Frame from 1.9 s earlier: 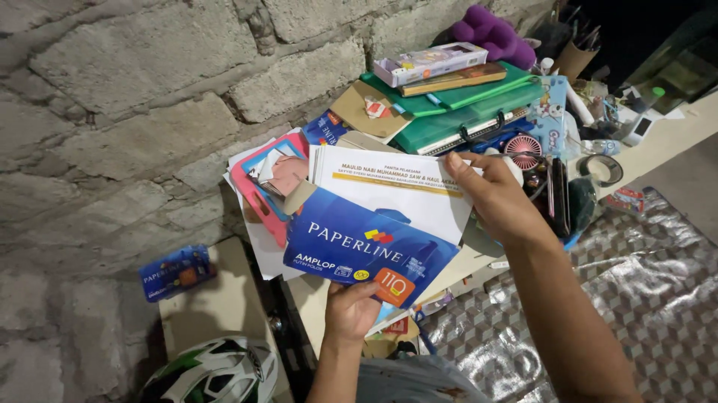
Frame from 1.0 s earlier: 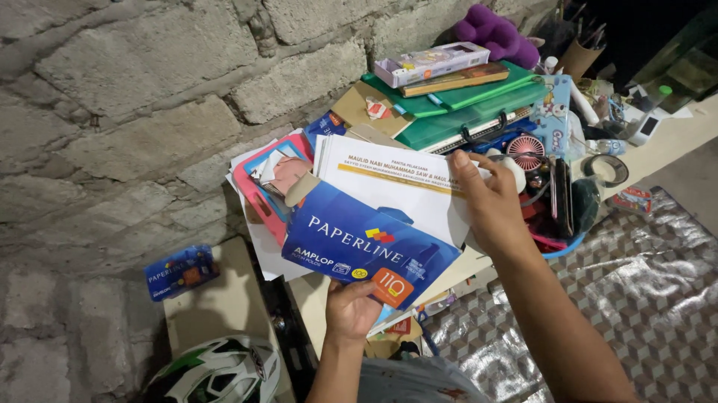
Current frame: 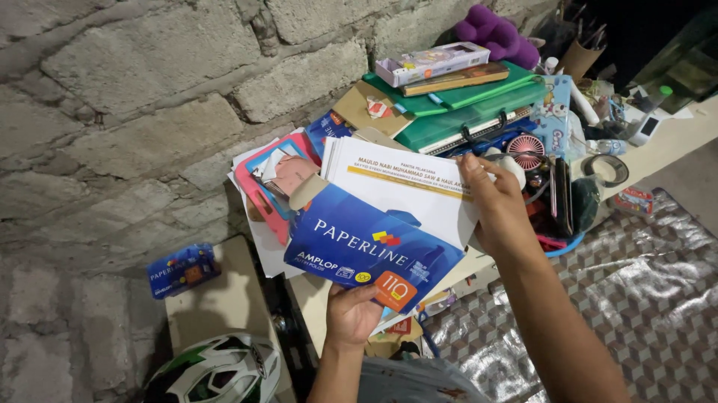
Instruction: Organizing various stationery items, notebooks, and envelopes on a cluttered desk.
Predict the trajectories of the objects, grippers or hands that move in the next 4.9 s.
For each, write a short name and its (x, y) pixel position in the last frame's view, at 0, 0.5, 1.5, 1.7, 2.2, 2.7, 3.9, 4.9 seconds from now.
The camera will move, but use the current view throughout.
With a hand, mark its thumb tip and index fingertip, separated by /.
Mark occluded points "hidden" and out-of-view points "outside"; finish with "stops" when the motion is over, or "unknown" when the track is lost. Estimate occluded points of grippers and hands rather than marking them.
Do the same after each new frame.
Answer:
blue Paperline envelope box: (371, 249) (370, 248) (365, 237) (352, 236) (351, 239) (335, 253) (355, 229) (356, 226)
white printed envelopes with gold stripes: (402, 190) (400, 190) (370, 194) (341, 215) (318, 270) (298, 273) (364, 208) hidden
left hand: (374, 289)/(366, 256) (372, 288)/(362, 257) (344, 267)/(365, 233) (324, 255)/(365, 229) (323, 238)/(357, 214) (340, 237)/(370, 212) (315, 239)/(322, 226) (325, 238)/(323, 233)
right hand: (473, 159)/(452, 164) (473, 157)/(450, 163) (434, 199)/(418, 192) (395, 265)/(379, 243) (369, 315)/(365, 281) (341, 349)/(332, 331) (399, 239)/(398, 226) (414, 222)/(410, 211)

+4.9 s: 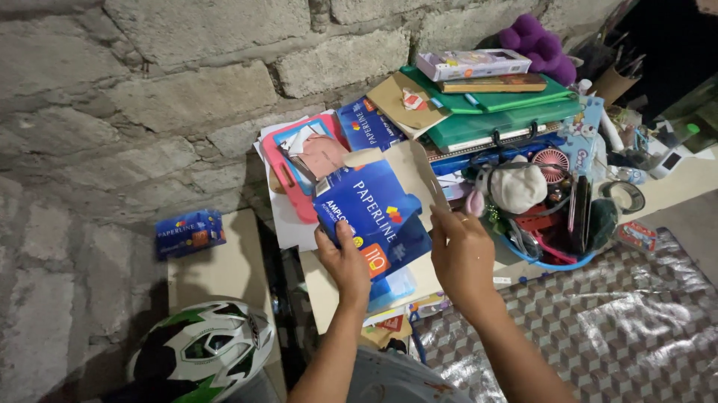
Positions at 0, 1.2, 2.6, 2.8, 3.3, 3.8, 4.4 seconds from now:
blue Paperline envelope box: (376, 216) (377, 225) (379, 232) (378, 235) (380, 241) stops
white printed envelopes with gold stripes: hidden (392, 202) (407, 211) (411, 208) (419, 208) (419, 208) (420, 216)
left hand: (341, 224)/(340, 219) (325, 230)/(341, 214) (330, 231)/(352, 213) (331, 236)/(350, 215) (328, 243)/(344, 221) stops
right hand: (436, 220)/(433, 209) (415, 234)/(407, 233) (443, 202)/(441, 208) (445, 201)/(441, 208) (450, 199)/(445, 207) (452, 199)/(445, 207) (455, 208)/(450, 216)

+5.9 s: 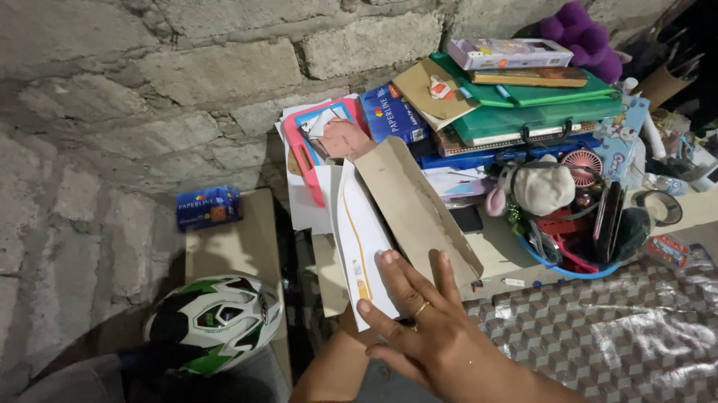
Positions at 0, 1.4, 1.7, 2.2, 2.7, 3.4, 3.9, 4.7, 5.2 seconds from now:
blue Paperline envelope box: (398, 229) (371, 225) (357, 228) (312, 228) (218, 246) (225, 238) (221, 237) (219, 218) (219, 218)
white printed envelopes with gold stripes: (365, 246) (378, 222) (381, 210) (324, 186) hidden hidden hidden hidden hidden
blue Paperline envelope box: (394, 116) (394, 116) (394, 116) (394, 116) (394, 116) (394, 116) (394, 116) (425, 142) (428, 137)
left hand: (371, 234)/(405, 219) (321, 221)/(348, 207) (310, 224)/(334, 209) (284, 240)/(297, 229) (210, 260)/(209, 258) (225, 243)/(230, 253) (229, 240)/(233, 256) (419, 135)/(410, 124) (420, 115)/(410, 111)
right hand: (376, 356)/(362, 309) (420, 258)/(403, 210) (410, 227)/(404, 215) (342, 212)/(345, 207) (264, 239)/(267, 224) (266, 243)/(270, 233) (269, 230)/(275, 215) (421, 193)/(442, 178) (442, 152)/(441, 159)

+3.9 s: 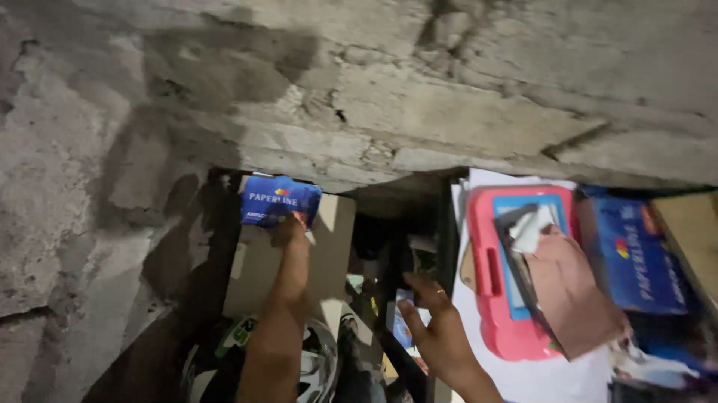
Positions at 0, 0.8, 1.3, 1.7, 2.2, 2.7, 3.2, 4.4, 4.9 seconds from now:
blue Paperline envelope box: (280, 203) (302, 206) stops
blue Paperline envelope box: (636, 257) (631, 256) (638, 251) (658, 252) (649, 317) (566, 294) (478, 273) (473, 284) (458, 277)
left hand: (289, 211)/(286, 228) (615, 232)/(608, 210) (617, 196)/(601, 180) (629, 201)/(623, 185) (613, 227)/(596, 234) (488, 289)/(501, 273) (426, 293)/(435, 252) (438, 306)/(452, 273) (428, 302)/(433, 267)
right hand: (404, 304)/(409, 277) (610, 335)/(645, 326) (650, 282)/(641, 289) (688, 282)/(678, 290) (675, 337)/(641, 320) (642, 319)/(572, 280) (525, 273)/(518, 265) (539, 367)/(552, 345) (532, 357)/(538, 346)

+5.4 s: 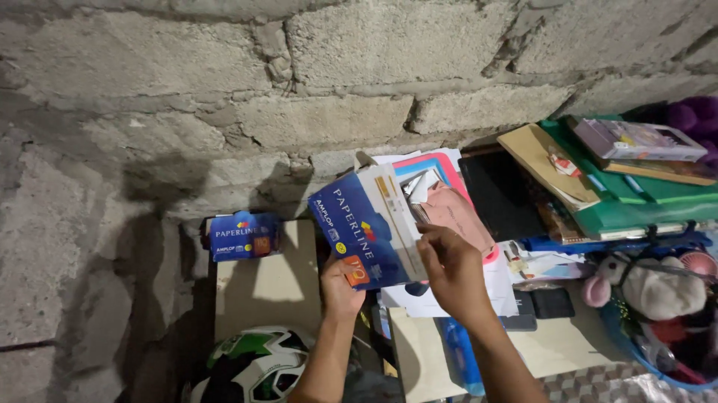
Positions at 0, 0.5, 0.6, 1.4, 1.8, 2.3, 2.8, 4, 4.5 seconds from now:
blue Paperline envelope box: (359, 233) (368, 236) (370, 234) (381, 238) (388, 240) (393, 240) stops
white printed envelopes with gold stripes: (398, 219) (415, 223) (420, 222) (473, 240) (480, 245) (483, 246) (489, 246) (492, 249) (484, 252)
left hand: (351, 269)/(353, 234) (359, 272)/(362, 236) (360, 272)/(362, 236) (364, 275)/(365, 235) (368, 275)/(371, 236) (371, 275)/(375, 233) stops
right hand: (420, 246)/(418, 244) (446, 245)/(442, 249) (449, 242)/(446, 244) (496, 254)/(493, 238) (503, 259)/(501, 241) (504, 260)/(501, 243) (507, 259)/(505, 243) (507, 266)/(506, 249) (499, 268)/(498, 251)

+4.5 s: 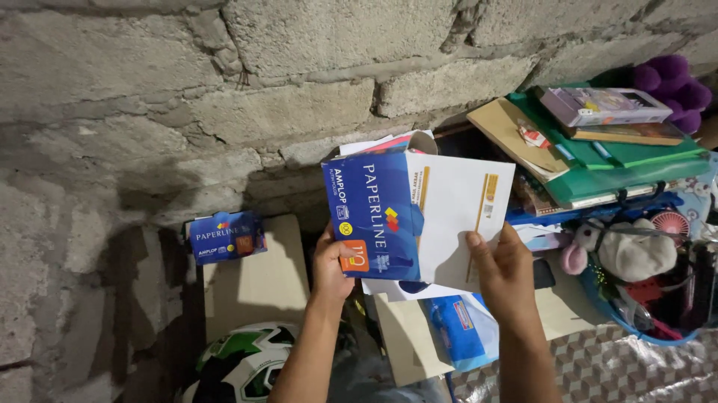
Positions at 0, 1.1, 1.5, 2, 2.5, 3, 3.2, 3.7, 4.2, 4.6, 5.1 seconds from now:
blue Paperline envelope box: (372, 216) (358, 228) (340, 226) (312, 224) (282, 239) (243, 242) (236, 242) (239, 232) (242, 220) (231, 222) (211, 213)
white printed envelopes with gold stripes: (458, 222) (390, 223) (359, 220) hidden hidden hidden hidden hidden hidden hidden hidden
left hand: (349, 252)/(353, 210) (340, 248)/(350, 232) (318, 250)/(326, 242) (306, 253)/(302, 224) (265, 256)/(270, 242) (239, 268)/(233, 255) (233, 264)/(228, 256) (244, 253)/(237, 250) (246, 238)/(242, 242) (261, 234)/(266, 233) (326, 212)/(328, 207)
right hand: (472, 236)/(471, 220) (409, 240)/(438, 204) (401, 228)/(384, 231) (341, 248)/(358, 201) (314, 230)/(311, 211) (267, 225)/(262, 218) (269, 223)/(268, 218) (274, 220)/(272, 207) (288, 227)/(291, 218) (302, 223)/(306, 212) (351, 221)/(351, 194)

